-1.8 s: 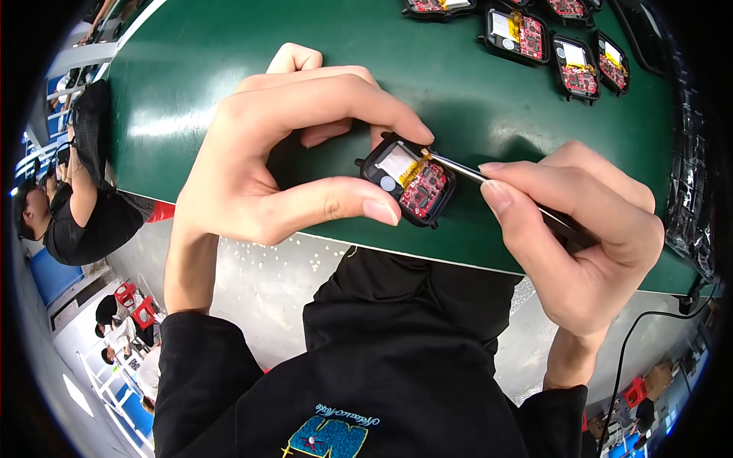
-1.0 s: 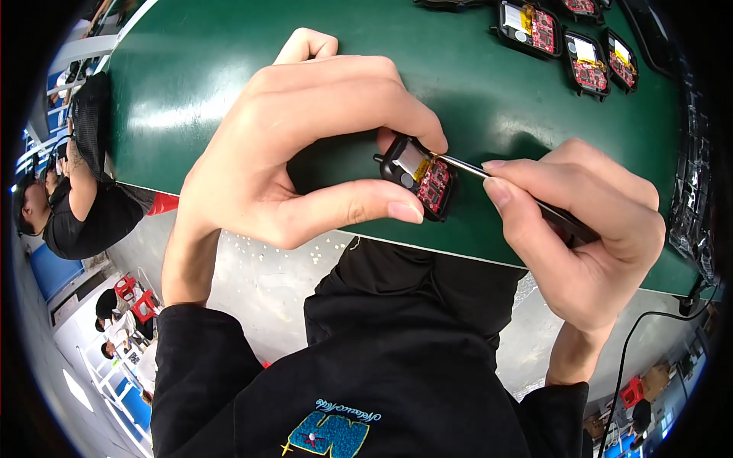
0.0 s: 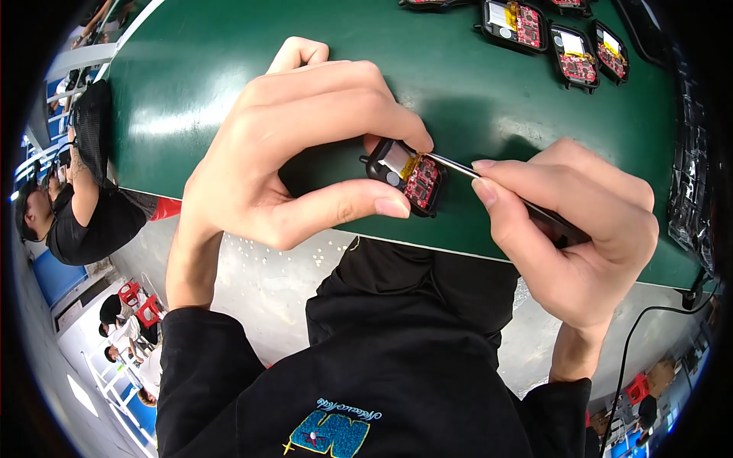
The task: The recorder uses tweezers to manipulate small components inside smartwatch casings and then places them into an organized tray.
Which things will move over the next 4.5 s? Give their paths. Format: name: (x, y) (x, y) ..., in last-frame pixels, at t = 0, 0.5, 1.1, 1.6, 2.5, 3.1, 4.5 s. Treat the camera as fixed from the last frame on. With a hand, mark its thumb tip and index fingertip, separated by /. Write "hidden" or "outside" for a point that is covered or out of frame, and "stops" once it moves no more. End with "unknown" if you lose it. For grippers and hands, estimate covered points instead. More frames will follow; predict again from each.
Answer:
metal tweezers: (499, 187) (524, 170) (505, 167) (489, 167) (534, 164) (523, 167) (520, 178)
black smartwatch casing with red circuit board: (405, 176) (413, 163) (422, 143) (421, 147) outside outside outside
black smartwatch casing with red circuit board: hidden hidden hidden hidden hidden outside (412, 141)
left hand: (387, 222)/(394, 140) (387, 210)/(416, 124) (408, 191)/(424, 106) (406, 192)/(423, 112) outside outside (387, 197)/(405, 107)
right hand: (499, 189)/(487, 167) (523, 170)/(524, 147) (501, 168)/(500, 149) (483, 170)/(486, 156) (525, 154)/(529, 130) (511, 165)/(514, 139) (511, 178)/(509, 161)

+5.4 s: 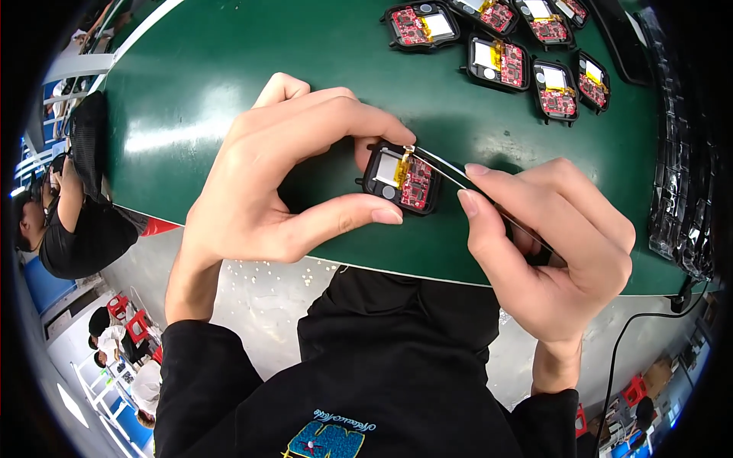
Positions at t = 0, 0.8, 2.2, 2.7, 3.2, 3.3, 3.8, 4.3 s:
metal tweezers: (479, 192) (480, 204) (475, 207) (472, 209) (473, 213) (476, 213) (477, 214) (470, 209)
black smartwatch casing with red circuit board: (402, 179) (387, 194) (386, 194) (384, 197) (385, 195) (383, 196) (387, 191) (387, 188)
left hand: (380, 243)/(391, 140) (368, 255)/(378, 151) (373, 253)/(376, 160) (371, 246)/(373, 164) (367, 244)/(378, 160) stops
right hand: (479, 194)/(478, 169) (475, 207)/(470, 185) (475, 209)/(464, 192) (474, 210)/(463, 193) (476, 210)/(466, 198) (477, 214)/(469, 200) (475, 209)/(470, 192) (468, 206)/(464, 192)

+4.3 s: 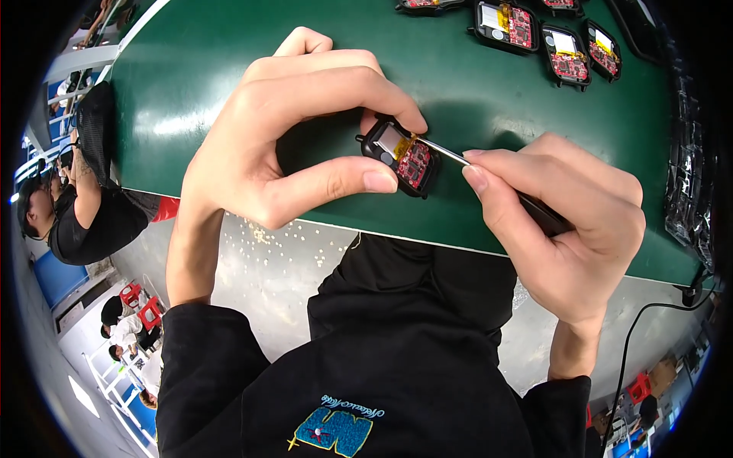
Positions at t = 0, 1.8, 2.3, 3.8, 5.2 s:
metal tweezers: (486, 174) (528, 165) (524, 170) (491, 165) (478, 154)
black smartwatch casing with red circuit board: (400, 156) outside outside hidden hidden
black smartwatch casing with red circuit board: hidden hidden outside (398, 145) (398, 142)
left hand: (377, 206)/(388, 122) outside unknown
right hand: (483, 172)/(479, 155) (513, 160)/(515, 134) (504, 164)/(507, 138) (487, 167)/(485, 151) (480, 160)/(475, 134)

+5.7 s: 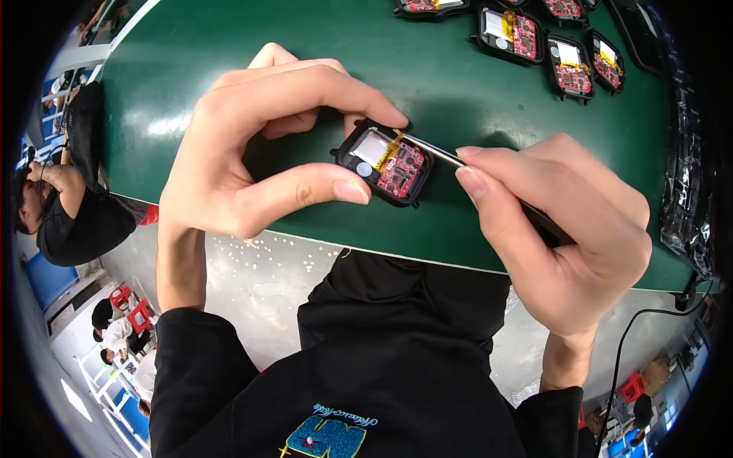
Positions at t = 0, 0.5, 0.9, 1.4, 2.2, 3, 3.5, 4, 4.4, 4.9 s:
metal tweezers: (479, 177) (478, 185) (481, 186) (480, 185) (506, 175) (536, 171) (520, 178) (522, 178) (521, 162) (498, 183)
black smartwatch casing with red circuit board: (385, 163) (377, 173) (385, 175) (383, 175) (388, 164) outside outside stops
black smartwatch casing with red circuit board: hidden hidden hidden hidden hidden hidden hidden outside (210, 58) (376, 156)
left hand: (361, 234)/(362, 116) (358, 229)/(363, 125) (362, 230)/(372, 138) (359, 231)/(375, 135) (348, 215)/(384, 116) outside unknown
right hand: (480, 173)/(474, 151) (481, 182)/(470, 167) (486, 183)/(473, 171) (482, 184)/(471, 168) (498, 178)/(498, 156) (520, 162)/(524, 139) (502, 175)/(504, 152) (508, 175)/(513, 148) (519, 164)/(522, 145) (485, 185)/(488, 159)

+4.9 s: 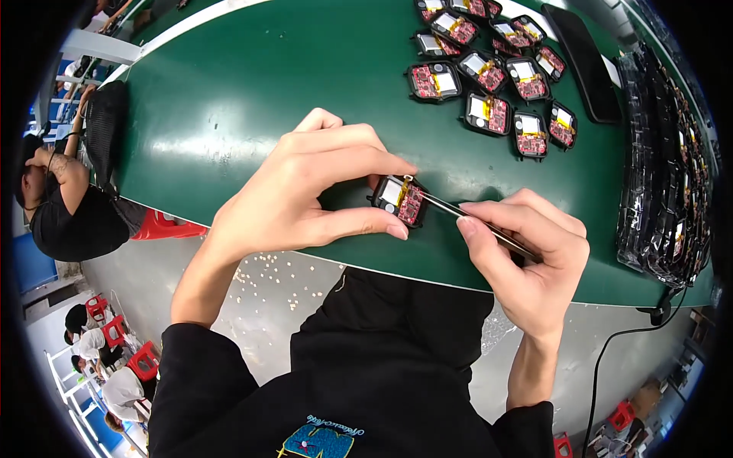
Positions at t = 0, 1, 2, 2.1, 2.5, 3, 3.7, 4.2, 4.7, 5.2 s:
metal tweezers: (475, 223) (462, 211) (464, 218) (465, 219) (465, 223) (484, 222) (491, 213) (487, 219) (486, 212) (480, 238)
black smartwatch casing with red circuit board: (400, 200) (405, 197) (397, 206) (398, 206) (397, 208) (399, 205) (388, 46) stops
black smartwatch casing with red circuit board: hidden hidden hidden hidden hidden outside outside outside (277, 143) (425, 226)
left hand: (389, 243)/(407, 173) (390, 252)/(401, 169) (378, 256)/(395, 177) (379, 255)/(397, 181) (383, 255)/(397, 184) (384, 249)/(407, 185) outside outside (272, 174)/(274, 114) (384, 261)/(401, 187)
right hand: (466, 225)/(468, 207) (466, 214)/(462, 191) (459, 216)/(456, 202) (459, 217)/(456, 203) (461, 220)/(454, 205) (474, 218)/(478, 202) (477, 207)/(482, 191) (475, 211)/(482, 192) (477, 210)/(485, 192) (470, 236)/(473, 225)

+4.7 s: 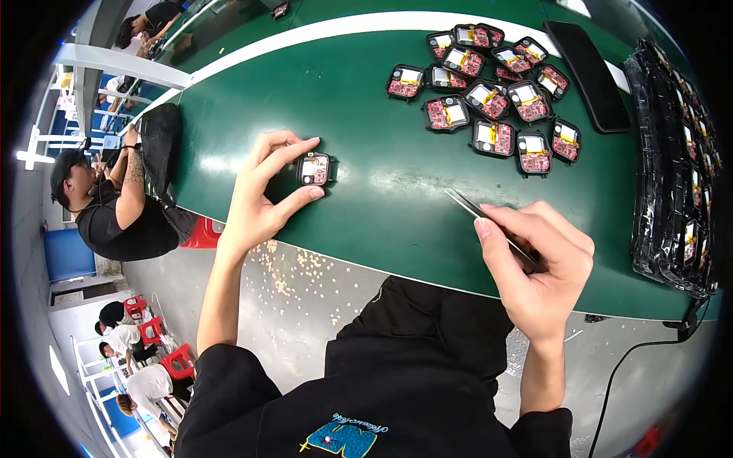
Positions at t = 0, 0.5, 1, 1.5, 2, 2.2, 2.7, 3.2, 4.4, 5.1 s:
metal tweezers: (490, 224) (486, 248) (477, 246) (480, 248) (476, 242) (478, 244) (477, 249) (475, 256) (510, 229) (507, 224)
black smartwatch casing with red circuit board: (315, 169) (421, 235) (425, 237) (425, 236) (421, 238) (420, 240) (419, 244) (418, 251) (388, 59) (413, 63)
left hand: (314, 194)/(314, 143) (407, 270)/(421, 205) (409, 280)/(421, 211) (415, 280)/(424, 210) (399, 286)/(415, 212) (400, 288)/(416, 213) (408, 281)/(416, 217) (408, 284)/(416, 228) (394, 75)/(391, 40) (371, 11)/outside
right hand: (483, 223)/(488, 206) (478, 246)/(479, 237) (476, 246)/(473, 239) (479, 247)/(476, 226) (476, 246)/(472, 231) (476, 249)/(473, 235) (477, 250)/(470, 238) (474, 252)/(468, 242) (500, 223)/(501, 210) (501, 225)/(503, 210)

